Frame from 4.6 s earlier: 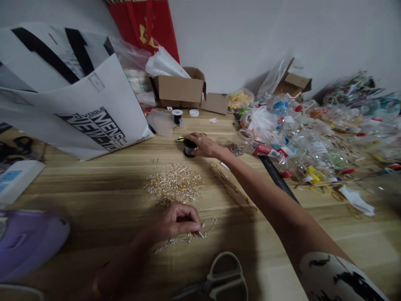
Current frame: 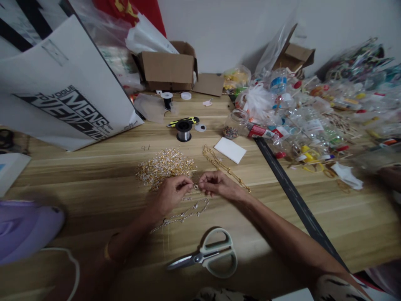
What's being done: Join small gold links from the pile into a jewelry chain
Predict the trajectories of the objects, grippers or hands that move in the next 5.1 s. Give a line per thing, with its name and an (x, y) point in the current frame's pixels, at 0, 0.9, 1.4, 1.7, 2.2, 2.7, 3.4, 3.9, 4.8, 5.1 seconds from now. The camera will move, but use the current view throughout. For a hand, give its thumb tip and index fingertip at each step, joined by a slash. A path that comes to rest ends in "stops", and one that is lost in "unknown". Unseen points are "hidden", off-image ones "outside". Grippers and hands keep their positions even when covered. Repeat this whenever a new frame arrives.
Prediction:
short strand of small gold links on clear thread: (196, 186) (196, 179) (195, 177) (198, 182) (193, 181) stops
left hand: (193, 186)/(194, 188) (188, 178)/(186, 177) (186, 174)/(185, 175) (185, 183)/(189, 188) (189, 179)/(188, 183) (188, 181)/(189, 183) (189, 186)/(188, 190) (189, 182)/(187, 187) (190, 180)/(190, 184) (191, 181)/(190, 184)
right hand: (199, 185)/(201, 190) (201, 183)/(202, 183) (201, 181)/(200, 182) (201, 180)/(201, 182) (202, 180)/(199, 181) (204, 180)/(200, 177) (203, 180)/(199, 175) (202, 181)/(198, 176) (195, 181)/(195, 179) (196, 182)/(196, 183)

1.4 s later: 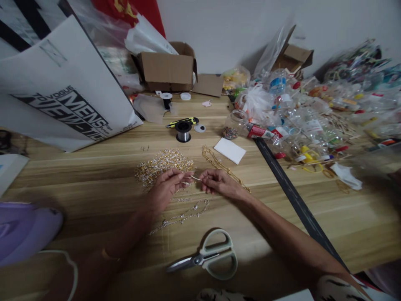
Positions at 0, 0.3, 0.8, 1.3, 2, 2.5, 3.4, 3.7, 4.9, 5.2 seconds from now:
left hand: (186, 175)/(184, 176) (184, 184)/(188, 189) (189, 180)/(188, 184) (188, 182)/(188, 184) (189, 187)/(188, 191) (188, 183)/(187, 188) (190, 181)/(189, 185) (190, 182)/(190, 185) (185, 179)/(187, 180) (187, 177)/(192, 171)

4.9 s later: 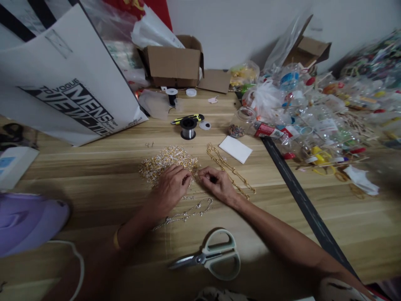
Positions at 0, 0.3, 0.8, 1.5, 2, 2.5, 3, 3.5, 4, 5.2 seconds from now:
short strand of small gold links on clear thread: (195, 176) (196, 173) (199, 177) (200, 181) (197, 178) (196, 178) (196, 179) (195, 179) (196, 177) (193, 193)
left hand: (189, 177)/(191, 178) (191, 175)/(197, 169) (203, 180)/(201, 179) (200, 180)/(199, 181) (193, 172)/(190, 174) (187, 169)/(185, 170) (186, 168)/(185, 170) (185, 169)/(183, 169) (188, 171)/(187, 172) (202, 188)/(197, 190)
right hand: (201, 178)/(199, 179) (201, 176)/(201, 177) (201, 180)/(198, 179) (203, 178)/(201, 179) (207, 171)/(200, 172) (204, 176)/(200, 184) (204, 187)/(201, 186) (202, 181)/(200, 183) (204, 179)/(201, 178) (209, 183)/(203, 185)

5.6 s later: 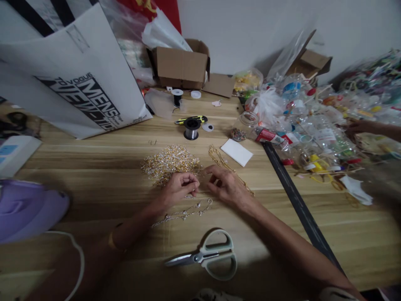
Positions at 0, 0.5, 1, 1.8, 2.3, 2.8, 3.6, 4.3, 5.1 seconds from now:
short strand of small gold links on clear thread: (194, 191) (196, 191) (198, 191) (201, 188) (202, 190) (200, 191) (202, 183) (202, 181) (202, 186)
right hand: (207, 183)/(202, 176) (202, 184)/(201, 184) (202, 181)/(204, 185) (205, 178)/(205, 183) (204, 179)/(203, 183) (202, 181)/(202, 184) (206, 178)/(205, 181) (213, 167)/(214, 177) (214, 169)/(216, 180)

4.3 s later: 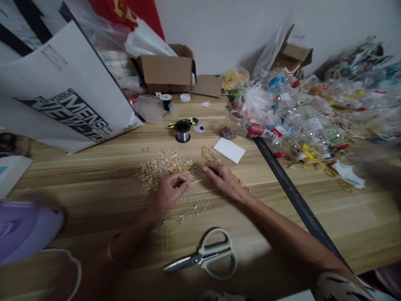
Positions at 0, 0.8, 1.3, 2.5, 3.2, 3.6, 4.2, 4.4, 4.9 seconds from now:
left hand: (191, 183)/(189, 184) (193, 190)/(193, 196) (192, 189)/(193, 193) (192, 202)/(203, 194) stops
right hand: (204, 168)/(206, 177) (205, 170)/(209, 180) (196, 189)/(193, 183) (209, 166)/(206, 164) (209, 164)/(206, 164) (209, 165)/(203, 161) (198, 157)/(195, 157) (197, 153)/(195, 153) (199, 158)/(193, 153)

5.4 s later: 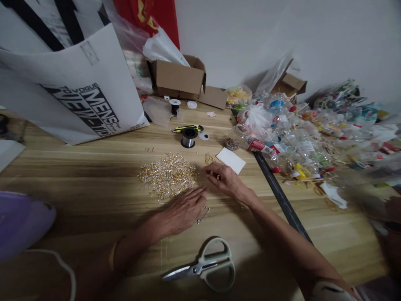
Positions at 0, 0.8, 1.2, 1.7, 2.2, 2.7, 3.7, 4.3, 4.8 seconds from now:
short strand of small gold links on clear thread: hidden hidden hidden (207, 196) (207, 197) (207, 196) (204, 187) hidden hidden
left hand: (202, 208)/(204, 207) (207, 196)/(209, 198) (206, 194)/(209, 196) (205, 192)/(207, 195) (205, 193)/(206, 196) (204, 192)/(206, 195) (200, 187)/(202, 190) (205, 179)/(201, 183) (203, 181)/(198, 184)
right hand: (207, 175)/(202, 174) (212, 198)/(206, 192) (211, 200)/(206, 194) (210, 197)/(208, 192) (209, 197)/(209, 196) (209, 194)/(208, 196) (210, 189)/(209, 192) (214, 181)/(214, 185) (215, 181)/(214, 184)

